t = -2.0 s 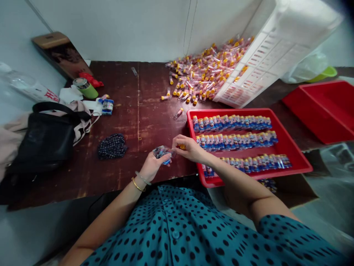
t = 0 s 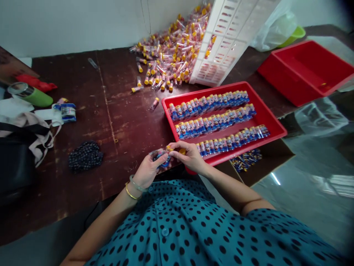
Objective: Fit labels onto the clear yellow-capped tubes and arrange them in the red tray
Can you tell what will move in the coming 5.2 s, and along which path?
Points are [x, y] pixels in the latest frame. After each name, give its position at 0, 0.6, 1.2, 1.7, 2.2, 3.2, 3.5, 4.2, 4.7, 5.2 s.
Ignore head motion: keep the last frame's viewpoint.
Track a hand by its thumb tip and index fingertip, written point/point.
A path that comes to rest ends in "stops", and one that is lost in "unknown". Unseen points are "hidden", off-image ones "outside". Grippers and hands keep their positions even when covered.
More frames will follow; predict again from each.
stack of blue labels: [160, 158] [171, 153] [176, 148] [173, 151] [172, 151] [176, 153] [175, 154] [169, 148] [159, 148] [145, 150]
clear yellow-capped tube: [167, 155] [202, 149] [202, 149] [203, 148] [203, 148] [203, 148] [203, 148] [203, 148] [203, 148] hidden
clear yellow-capped tube: [181, 151] [189, 147] [197, 143] [193, 140] [188, 147] [189, 155] [187, 158] [215, 133] [203, 147] hidden
left hand: [170, 155]/[170, 155] [181, 154]/[181, 154] [190, 149]/[188, 149] [188, 156]/[179, 154] [185, 156]/[181, 156] [188, 156]/[187, 154] [187, 154]/[185, 153] [181, 146]/[181, 144] [171, 147]/[171, 145] [155, 147]/[156, 146]
right hand: [170, 155]/[169, 151] [201, 141]/[203, 144] [191, 143]/[191, 143] [196, 126]/[193, 124] [188, 142]/[191, 148] [192, 148]/[194, 147] [187, 159]/[189, 153] [212, 131]/[212, 124] [201, 141]/[197, 141] [194, 125]/[192, 127]

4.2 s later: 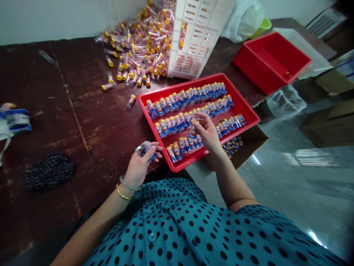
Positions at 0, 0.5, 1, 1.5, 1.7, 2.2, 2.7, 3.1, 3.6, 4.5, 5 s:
stack of blue labels: [146, 151] [136, 152] [120, 156] [105, 158] [98, 159] [99, 154] [118, 157] [126, 156] [129, 156] [148, 150] [154, 151]
clear yellow-capped tube: [194, 129] [185, 143] hidden hidden hidden hidden hidden hidden hidden hidden hidden
clear yellow-capped tube: [131, 102] [131, 102] [131, 102] [114, 101] hidden hidden hidden hidden hidden hidden hidden
clear yellow-capped tube: [108, 86] [108, 86] [108, 86] [108, 86] [102, 88] [133, 136] [139, 144] [149, 141] [154, 134] [158, 150] [192, 140]
left hand: [158, 148]/[160, 145] [148, 150]/[149, 147] [130, 152]/[134, 150] [111, 152]/[120, 153] [107, 153]/[114, 153] [110, 150]/[113, 152] [133, 152]/[133, 155] [137, 154]/[137, 157] [146, 156]/[141, 156] [160, 150]/[160, 146] [165, 150]/[166, 150]
right hand: [190, 127]/[191, 120] [182, 138]/[179, 138] [172, 123]/[171, 125] [114, 101]/[111, 101] [98, 88]/[98, 89] [121, 131]/[118, 133] [127, 152]/[129, 152] [140, 146]/[141, 147] [153, 125]/[156, 122] [159, 148]/[160, 146] [192, 132]/[193, 130]

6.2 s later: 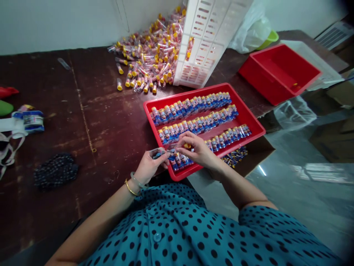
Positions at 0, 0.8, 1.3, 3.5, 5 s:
stack of blue labels: [158, 154] [159, 161] [163, 160] [103, 152] [116, 157]
clear yellow-capped tube: [184, 147] [179, 153] [176, 159] hidden hidden
clear yellow-capped tube: hidden hidden hidden [157, 97] [132, 147]
left hand: [172, 154]/[169, 156] [171, 169]/[165, 165] [176, 161]/[176, 161] [110, 145]/[117, 144] [132, 154]/[130, 150]
right hand: [177, 150]/[177, 150] [185, 147]/[180, 140] [178, 160]/[179, 153] [155, 102]/[157, 99] [128, 152]/[132, 152]

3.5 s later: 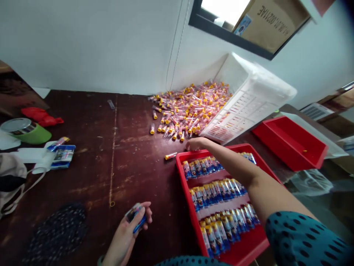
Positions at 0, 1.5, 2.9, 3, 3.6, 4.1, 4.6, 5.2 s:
stack of blue labels: [136, 216] [163, 240] [180, 242] [189, 241] [209, 246] [205, 241] [214, 234] [207, 236]
clear yellow-capped tube: [189, 146] [184, 228] [209, 229] [207, 229] [220, 245] [245, 220] hidden hidden
clear yellow-capped tube: [170, 156] hidden [230, 223] [229, 223] [235, 240] [244, 241] [254, 243] [247, 229]
left hand: [146, 208]/[150, 204] [186, 241]/[176, 228] [201, 250]/[191, 240] [207, 247]/[201, 241] [224, 247]/[222, 244] [219, 245]/[216, 242] [232, 242]/[224, 231] [224, 240]/[215, 238]
right hand: [185, 150]/[187, 147] [181, 238]/[182, 235] [217, 218]/[210, 205] [215, 220]/[213, 212] [225, 250]/[218, 235] [243, 210]/[244, 210] [255, 232]/[246, 229] [244, 219]/[243, 219]

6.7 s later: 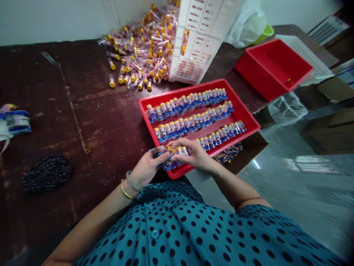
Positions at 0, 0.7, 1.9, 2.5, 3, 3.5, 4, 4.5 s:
stack of blue labels: [159, 153] [154, 154] [95, 154] [94, 158] [92, 155] [112, 162] [120, 160] [141, 157]
clear yellow-capped tube: [169, 157] [214, 135] hidden hidden hidden hidden hidden hidden
clear yellow-capped tube: hidden hidden hidden [131, 81] [114, 148] [134, 140] [136, 147] [152, 156]
clear yellow-capped tube: hidden hidden hidden hidden [126, 153] [145, 142] [150, 143] [162, 159]
left hand: [172, 154]/[171, 150] [163, 150]/[168, 148] [102, 148]/[111, 150] [95, 150]/[108, 148] [108, 151]/[105, 150] [127, 159]/[126, 160] [141, 163]/[137, 163] [153, 156]/[156, 156]
right hand: [172, 161]/[172, 151] [209, 128]/[208, 122] [136, 86]/[133, 83] [127, 77]/[124, 78] [113, 153]/[120, 151] [133, 136]/[128, 132] [138, 135]/[145, 128] [153, 153]/[155, 147]

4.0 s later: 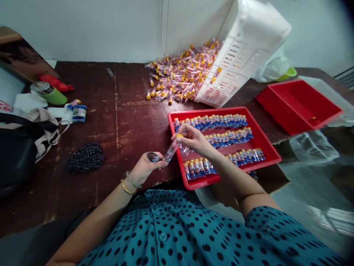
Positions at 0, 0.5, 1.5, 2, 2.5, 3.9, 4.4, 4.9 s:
stack of blue labels: [153, 157] [170, 159] [181, 161] [186, 160] [183, 157] [185, 159] [186, 158] [180, 157]
clear yellow-capped tube: [173, 149] [180, 160] [227, 156] [228, 160] hidden hidden hidden hidden
clear yellow-capped tube: [184, 148] [188, 164] hidden hidden [202, 158] [199, 153] [194, 163] [235, 144]
left hand: [170, 163]/[165, 163] [181, 160]/[181, 161] [190, 161]/[191, 164] [197, 164]/[196, 164] [196, 161]/[192, 160] [198, 163]/[195, 160] [198, 161]/[195, 160] [189, 158]/[190, 155]
right hand: [177, 139]/[181, 135] [182, 157]/[183, 153] [226, 148]/[225, 145] [231, 148]/[230, 153] [194, 159]/[196, 162] [203, 152]/[203, 149] [198, 163]/[197, 159] [236, 142]/[236, 135]

